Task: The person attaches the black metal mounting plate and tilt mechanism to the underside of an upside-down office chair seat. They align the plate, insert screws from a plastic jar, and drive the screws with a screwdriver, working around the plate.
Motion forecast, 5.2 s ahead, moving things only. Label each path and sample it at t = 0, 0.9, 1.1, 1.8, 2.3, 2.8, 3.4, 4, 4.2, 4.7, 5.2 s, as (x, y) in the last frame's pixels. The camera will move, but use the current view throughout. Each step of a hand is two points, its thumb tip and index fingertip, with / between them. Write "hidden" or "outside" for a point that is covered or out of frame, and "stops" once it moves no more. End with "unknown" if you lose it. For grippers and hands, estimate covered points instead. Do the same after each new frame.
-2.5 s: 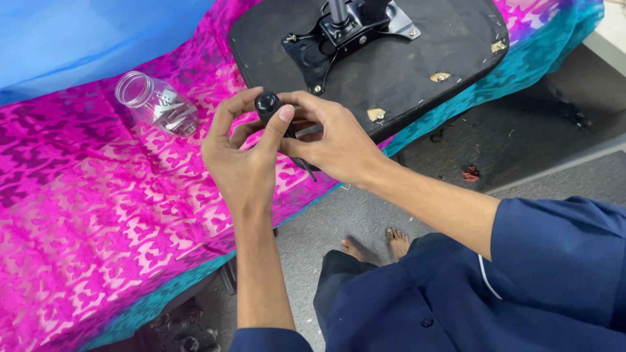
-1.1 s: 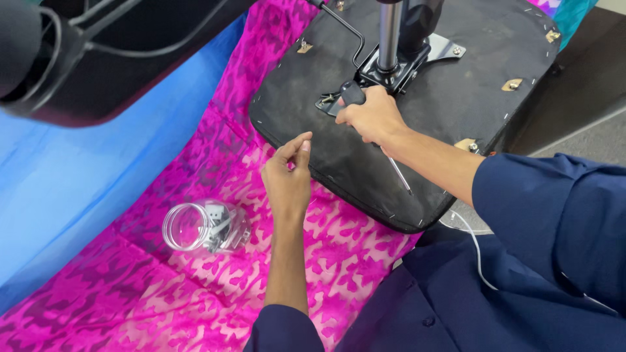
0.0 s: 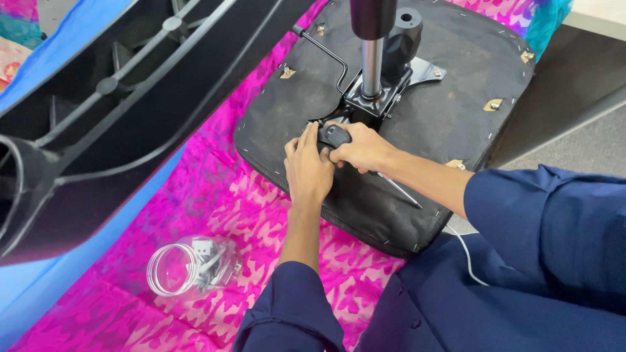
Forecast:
black-handled screwdriver: (367, 164) (371, 161) (368, 159) (361, 160) (369, 161) (371, 161) (374, 159) (373, 158) (372, 157) (369, 154) (354, 150)
small silver screw: (315, 120) (315, 120) (315, 120) (311, 126) (307, 130) (299, 123) (302, 123) stops
left hand: (327, 152)/(314, 123) (320, 154)/(309, 131) (318, 148)/(305, 123) (316, 138)/(303, 117) (310, 134)/(305, 127) (297, 120)/(293, 117) (301, 119)/(297, 118) (303, 124)/(298, 121) (308, 122)/(300, 124) (301, 122)/(298, 117) (308, 127)/(299, 114)
right hand: (334, 155)/(322, 132) (335, 158)/(328, 123) (332, 155)/(334, 113) (324, 157)/(317, 122) (329, 159)/(319, 131) (333, 154)/(330, 141) (335, 151)/(333, 141) (332, 148)/(334, 141) (331, 147)/(333, 141) (330, 144)/(331, 135) (333, 131)/(327, 114)

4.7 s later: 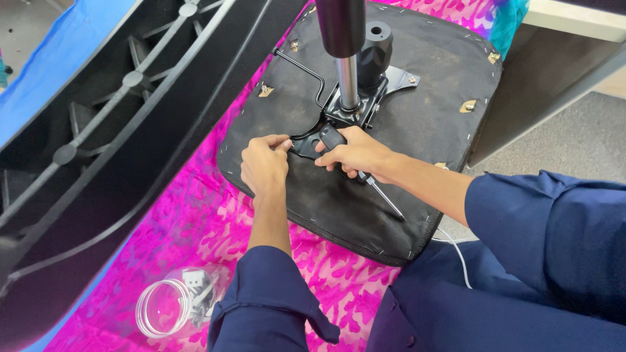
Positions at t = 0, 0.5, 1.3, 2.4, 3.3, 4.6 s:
black-handled screwdriver: (358, 170) (343, 167) (333, 149) (342, 101) (335, 90) (321, 91)
small silver screw: (291, 144) (292, 145) (312, 155) (326, 149) (326, 142) (322, 141)
left hand: (288, 142)/(283, 136) (294, 146)/(285, 133) (307, 185)/(303, 176) (345, 193)/(311, 169) (345, 188)/(317, 163) (347, 188)/(320, 162)
right hand: (318, 163)/(319, 153) (321, 150)/(313, 133) (325, 153)/(332, 111) (331, 107)/(348, 67) (323, 94)/(337, 56) (307, 100)/(314, 52)

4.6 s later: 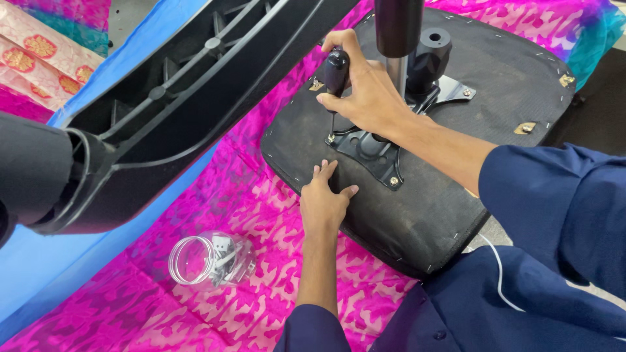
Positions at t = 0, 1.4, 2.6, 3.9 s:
black-handled screwdriver: (335, 90) (325, 100) (328, 99) (322, 103)
right hand: (321, 97)/(332, 52) (302, 92)/(317, 76) (295, 87)/(313, 76) (283, 105)/(302, 97)

